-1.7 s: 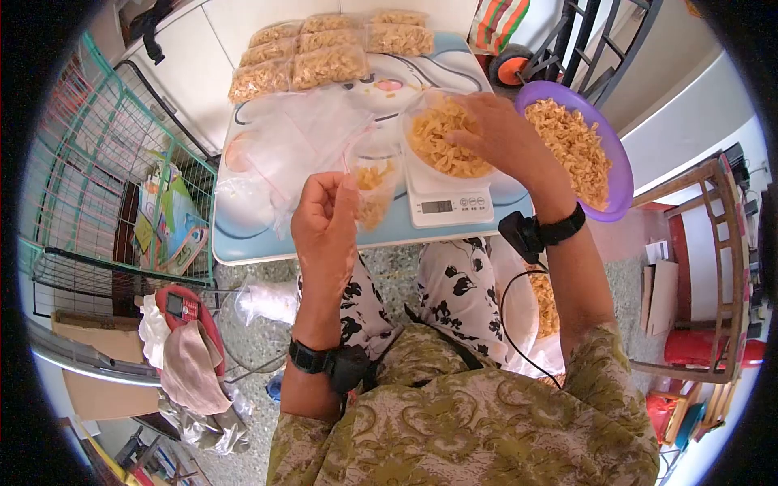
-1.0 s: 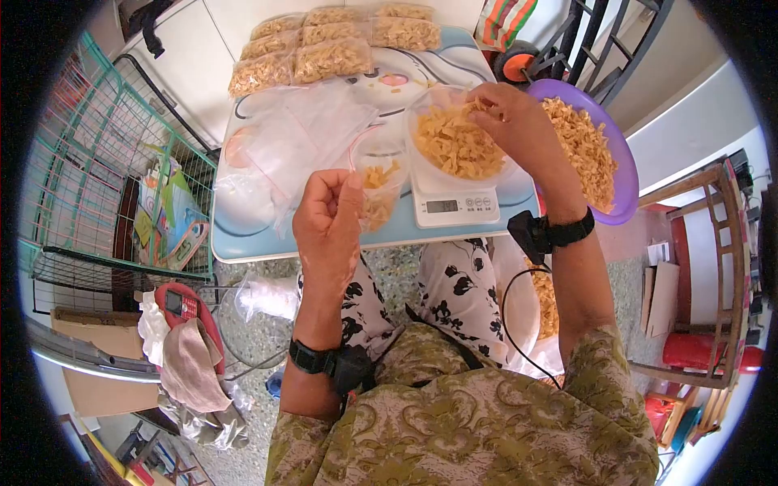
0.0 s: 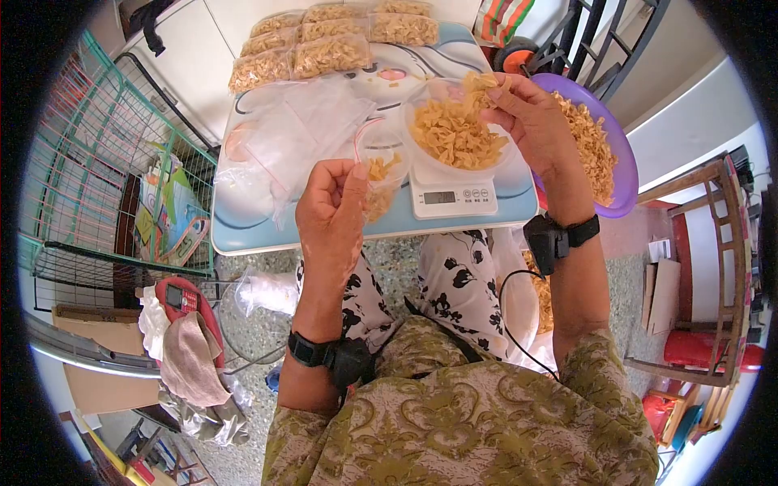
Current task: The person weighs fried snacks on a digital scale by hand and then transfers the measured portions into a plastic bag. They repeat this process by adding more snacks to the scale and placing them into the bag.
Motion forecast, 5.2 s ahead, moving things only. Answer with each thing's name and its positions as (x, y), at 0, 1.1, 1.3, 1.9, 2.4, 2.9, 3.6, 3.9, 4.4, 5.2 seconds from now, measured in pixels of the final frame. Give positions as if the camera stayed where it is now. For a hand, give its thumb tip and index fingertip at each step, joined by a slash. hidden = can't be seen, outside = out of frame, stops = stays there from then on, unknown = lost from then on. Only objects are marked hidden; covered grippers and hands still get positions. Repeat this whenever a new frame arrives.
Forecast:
clear zip bag partly filled with snacks: (381, 177) (372, 202) (378, 205) (363, 184) (354, 202) (345, 189) (342, 193) (347, 192) (346, 193) (338, 192)
handful of fried snacks: (479, 91) (367, 173) hidden hidden hidden hidden hidden hidden hidden hidden
left hand: (359, 161)/(362, 170) (350, 168)/(355, 173) (357, 171)/(359, 176) (341, 166)/(349, 173) (321, 165)/(334, 174) (302, 173)/(314, 183) (302, 174)/(313, 190) (308, 176)/(318, 191) (307, 176)/(319, 187) (311, 173)/(320, 183)
right hand: (497, 88)/(487, 80) (385, 177)/(378, 166) (385, 179)/(380, 172) (379, 157)/(372, 153) (389, 196)/(361, 177) (396, 156)/(385, 130) (385, 154)/(380, 146) (385, 158)/(383, 138) (380, 175)/(370, 159) (375, 209)/(356, 201)

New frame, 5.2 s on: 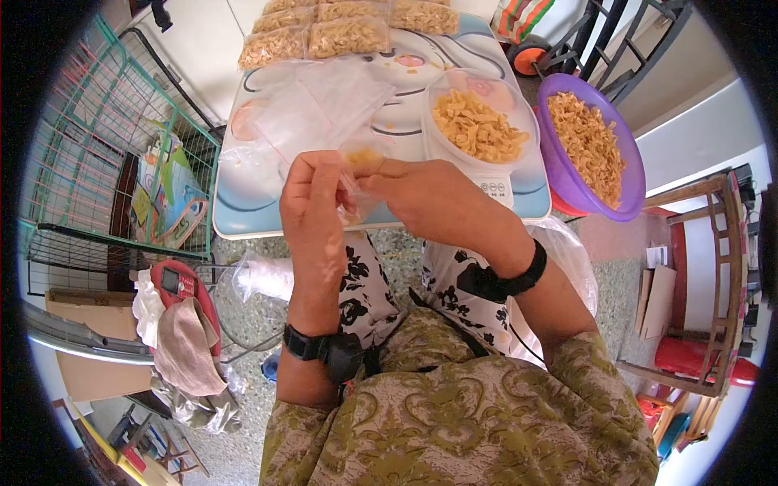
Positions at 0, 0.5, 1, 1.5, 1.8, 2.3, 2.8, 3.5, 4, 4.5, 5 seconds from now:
clear zip bag partly filled with snacks: (359, 175) (350, 175) (357, 177) (369, 163) (370, 163) (364, 170) (366, 159) (376, 167) (384, 166) (378, 165) (384, 169)
handful of fried snacks: hidden hidden hidden hidden hidden hidden hidden hidden hidden (484, 96) (498, 80)
left hand: (333, 154)/(342, 164) (307, 152)/(320, 163) (316, 156)/(328, 168) (319, 153)/(329, 162) (325, 150)/(331, 158) (334, 148)/(341, 155) (332, 149)/(338, 157) (346, 142)/(355, 150) (351, 140)/(359, 149) (346, 141)/(354, 146) (357, 144)/(364, 147)
right hand: (396, 196)/(376, 186) (406, 155)/(404, 145) (389, 172)/(402, 174) (395, 143)/(399, 160) (403, 154)/(407, 148) (401, 190)/(374, 164) (386, 196)/(371, 189) (494, 127)/(474, 87) (478, 118)/(459, 96) (487, 98)/(487, 82) (509, 76)/(510, 71)

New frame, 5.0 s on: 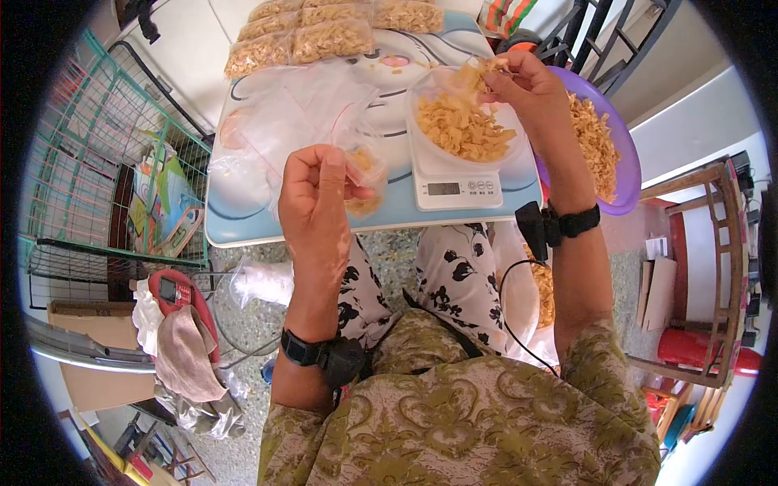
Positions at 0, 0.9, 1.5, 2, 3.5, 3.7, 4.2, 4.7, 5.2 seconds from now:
clear zip bag partly filled with snacks: (362, 174) (359, 172) (360, 173) (359, 184) (346, 196) (350, 203) (341, 193) (344, 190) (342, 175)
handful of fried snacks: (479, 77) (486, 70) (470, 68) (354, 137) (340, 162) hidden hidden hidden hidden
left hand: (334, 151)/(342, 153) (328, 156)/(335, 157) (332, 155)/(337, 158) (327, 158)/(334, 160) (313, 158)/(323, 162) (327, 161)/(335, 168) (316, 162)/(324, 168) (315, 166)/(319, 166) (289, 167)/(283, 174)
right hand: (490, 71)/(492, 66) (507, 66)/(503, 61) (491, 68)/(490, 55) (375, 134)/(372, 115) (339, 167)/(342, 164) (343, 177)/(347, 169) (347, 187)/(347, 191) (341, 152)/(337, 141) (344, 123)/(354, 126)

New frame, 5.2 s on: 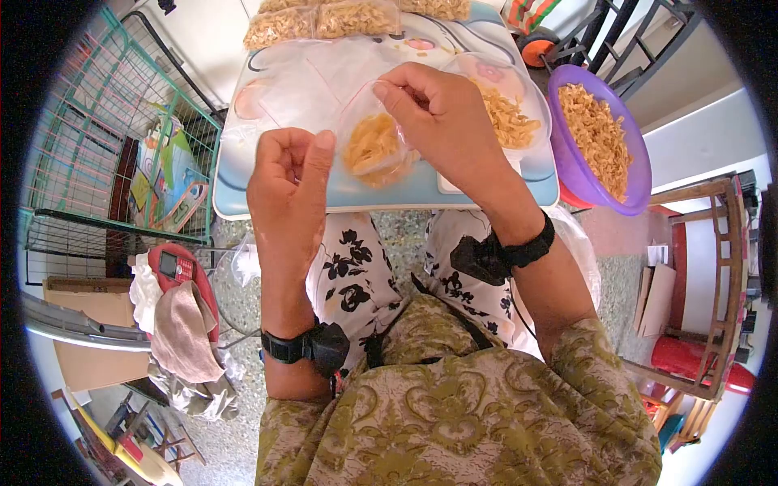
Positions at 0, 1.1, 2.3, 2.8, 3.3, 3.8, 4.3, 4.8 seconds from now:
clear zip bag partly filled with snacks: (374, 146) (388, 135) (428, 124) (431, 122) (428, 122) (424, 124) stops
handful of fried snacks: hidden hidden hidden hidden hidden (501, 108) (543, 76) (551, 88)
left hand: (320, 132)/(311, 140) (370, 127)/(377, 119) (412, 100)/(403, 82) (417, 103)/(406, 84) (414, 108)/(402, 87) (408, 108)/(396, 88) (412, 116)/(400, 93) (412, 114)/(402, 95)
right hand: (383, 92)/(390, 97) (401, 177)/(381, 156) (489, 109)/(479, 88) (520, 89)/(515, 75) (516, 111)/(510, 72) (507, 107)/(500, 88) (549, 87)/(544, 80) (564, 101)/(559, 87)

